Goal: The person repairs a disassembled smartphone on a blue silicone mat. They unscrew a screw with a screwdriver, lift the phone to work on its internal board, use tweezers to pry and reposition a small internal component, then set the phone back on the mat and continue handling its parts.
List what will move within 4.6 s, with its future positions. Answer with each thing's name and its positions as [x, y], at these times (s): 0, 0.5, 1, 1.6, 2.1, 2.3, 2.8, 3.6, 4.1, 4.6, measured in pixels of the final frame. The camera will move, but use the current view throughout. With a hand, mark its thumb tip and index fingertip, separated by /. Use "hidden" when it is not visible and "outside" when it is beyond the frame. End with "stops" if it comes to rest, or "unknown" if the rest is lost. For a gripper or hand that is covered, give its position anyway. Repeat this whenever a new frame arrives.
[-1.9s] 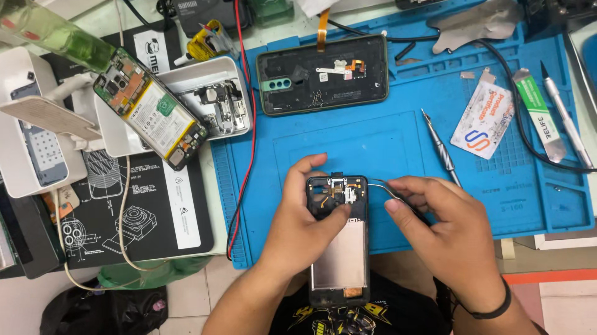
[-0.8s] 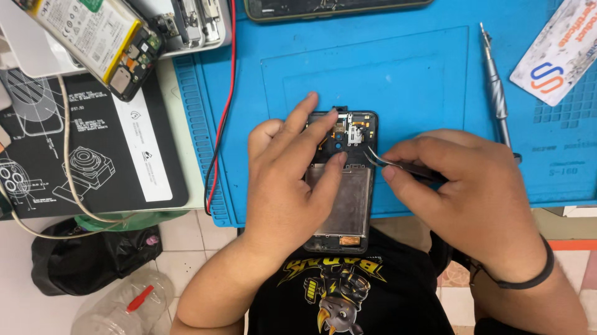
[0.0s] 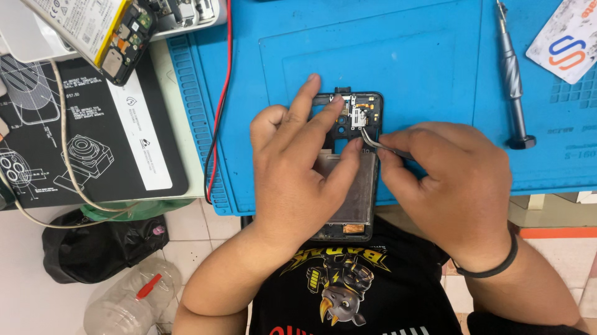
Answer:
black disassembled phone frame: [344, 167] [346, 168] [346, 171] [345, 171] [345, 171] [344, 171] [343, 171] [343, 171] [338, 171] [320, 167]
curved metal tweezers: [396, 152] [397, 152] [400, 149] [399, 151] [395, 155] [398, 156] [401, 154] [397, 156] [423, 140] [417, 163]
small silver phone component: [359, 116] [359, 116] [359, 116] [359, 116] [359, 116] [359, 116] [359, 116] [359, 116] [359, 116] [348, 124]
left hand: [355, 146]/[341, 100] [356, 146]/[333, 89] [355, 147]/[317, 76] [351, 151]/[318, 77] [351, 152]/[344, 103] [351, 152]/[343, 108] [351, 153]/[343, 109] [352, 153]/[341, 111] [358, 168]/[297, 95] [346, 161]/[289, 67]
right hand: [387, 150]/[389, 140] [392, 149]/[388, 135] [388, 151]/[395, 132] [388, 150]/[395, 137] [387, 151]/[389, 146] [393, 156]/[397, 148] [396, 154]/[399, 146] [390, 153]/[396, 148] [431, 141]/[439, 121] [421, 142]/[418, 128]

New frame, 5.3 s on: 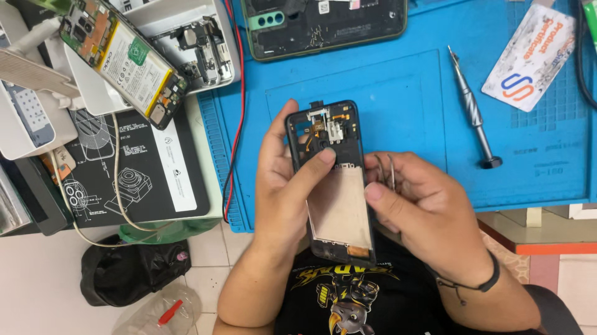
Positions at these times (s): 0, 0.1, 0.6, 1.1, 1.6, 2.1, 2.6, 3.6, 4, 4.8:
black disassembled phone frame: [331, 183] [332, 189] [300, 203] [326, 188] [352, 191] [346, 202] [339, 210] [326, 212] [326, 210] [347, 196]
curved metal tweezers: [388, 182] [385, 191] [334, 215] [365, 198] [415, 182] [383, 193] [376, 208] [357, 227] [355, 220] [404, 190]
small silver phone component: [335, 131] [332, 135] [340, 139] [350, 143] [360, 148] [350, 169] [344, 180] [330, 190] [329, 186] [352, 150]
left hand: [326, 156]/[299, 103] [313, 155]/[303, 105] [270, 164]/[328, 124] [314, 152]/[310, 110] [355, 170]/[314, 127] [347, 190]/[306, 141] [339, 198]/[296, 148] [327, 205]/[289, 152] [326, 201]/[291, 146] [346, 172]/[309, 131]
right hand: [373, 190]/[365, 162] [361, 205]/[359, 162] [290, 242]/[312, 166] [336, 216]/[340, 160] [414, 196]/[410, 152] [382, 218]/[393, 192] [388, 242]/[380, 217] [363, 251]/[364, 226] [363, 249]/[361, 222] [386, 194]/[395, 173]

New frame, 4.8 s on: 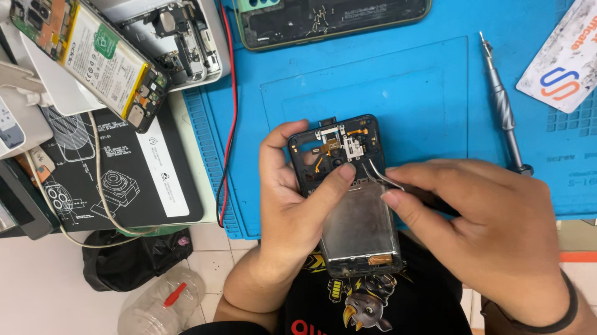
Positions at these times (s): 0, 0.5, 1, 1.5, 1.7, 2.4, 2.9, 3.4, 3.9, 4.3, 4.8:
black disassembled phone frame: [348, 196] [352, 198] [351, 199] [353, 199] [353, 198] [354, 199] [357, 206] [358, 208] [360, 207] stops
curved metal tweezers: [410, 192] [408, 188] [406, 190] [406, 189] [407, 189] [409, 190] [425, 157] [421, 159] [432, 168] [436, 166] [438, 160]
small silver phone component: [354, 148] [359, 151] [361, 152] [363, 151] [364, 152] [366, 153] [379, 166] [379, 169] [382, 168] stops
left hand: [347, 171]/[306, 124] [355, 171]/[314, 124] [356, 172]/[319, 120] [358, 174]/[323, 121] [358, 173]/[323, 121] [359, 175]/[326, 122] [369, 188]/[333, 112] [367, 190]/[328, 110] [367, 189]/[333, 111] [369, 189]/[339, 113] [370, 187]/[342, 112]
right hand: [391, 196]/[401, 173] [389, 187]/[402, 170] [389, 185]/[401, 174] [387, 185]/[401, 174] [387, 184]/[403, 175] [391, 189]/[405, 178] [385, 190]/[373, 131] [388, 185]/[372, 139] [394, 182]/[394, 152] stops

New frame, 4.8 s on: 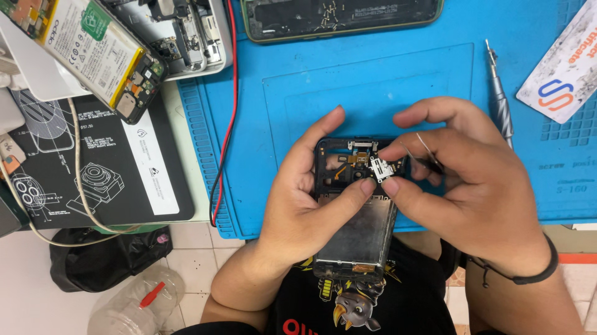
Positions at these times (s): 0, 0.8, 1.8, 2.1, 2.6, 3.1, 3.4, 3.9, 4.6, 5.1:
black disassembled phone frame: [358, 207] [360, 207] [348, 205] [327, 191] [324, 183] stops
curved metal tweezers: [435, 164] [486, 163] [470, 189] [460, 206] [440, 225] [433, 242] [431, 236] [430, 233] stops
small silver phone component: [382, 169] [428, 146] [414, 172] [394, 187] [376, 213] [359, 231] [347, 221] [348, 225] stops
left hand: [367, 189]/[341, 112] [371, 184]/[340, 109] [355, 183]/[319, 115] [333, 166]/[289, 104] [351, 242]/[332, 166] [344, 253]/[346, 206] [335, 239]/[338, 203] [338, 242]/[337, 208] [333, 240]/[340, 212] [339, 240]/[342, 212]
right hand: [390, 183]/[391, 155] [425, 161]/[447, 132] [411, 180]/[430, 167] [395, 211]/[415, 185] [380, 232]/[386, 191] [371, 254]/[368, 207] [370, 233]/[365, 200] [376, 234]/[369, 206] [378, 236]/[375, 209] [379, 230]/[374, 204]

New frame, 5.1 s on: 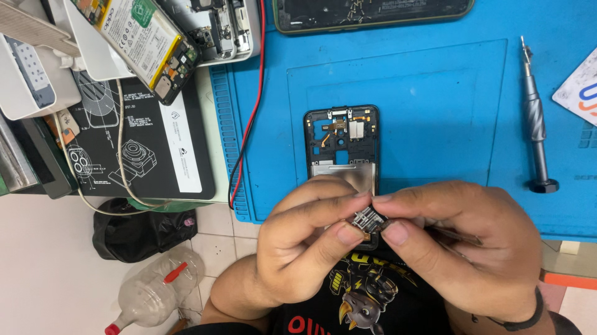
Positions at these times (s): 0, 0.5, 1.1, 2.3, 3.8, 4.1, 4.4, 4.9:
curved metal tweezers: [453, 234] [441, 225] [452, 236] [447, 249] outside outside outside outside
small silver phone component: [369, 221] [370, 216] [378, 215] [378, 223] outside outside outside outside
left hand: [354, 234]/[359, 207] [356, 228]/[358, 211] [359, 217]/[372, 203] [361, 222]/[377, 218] [343, 154]/[329, 134] [351, 158]/[336, 138] [350, 160]/[338, 141] [346, 155]/[333, 138]
right hand: [397, 230]/[393, 203] [382, 227]/[389, 204] [381, 237]/[402, 205] [376, 245]/[398, 210] outside outside outside outside

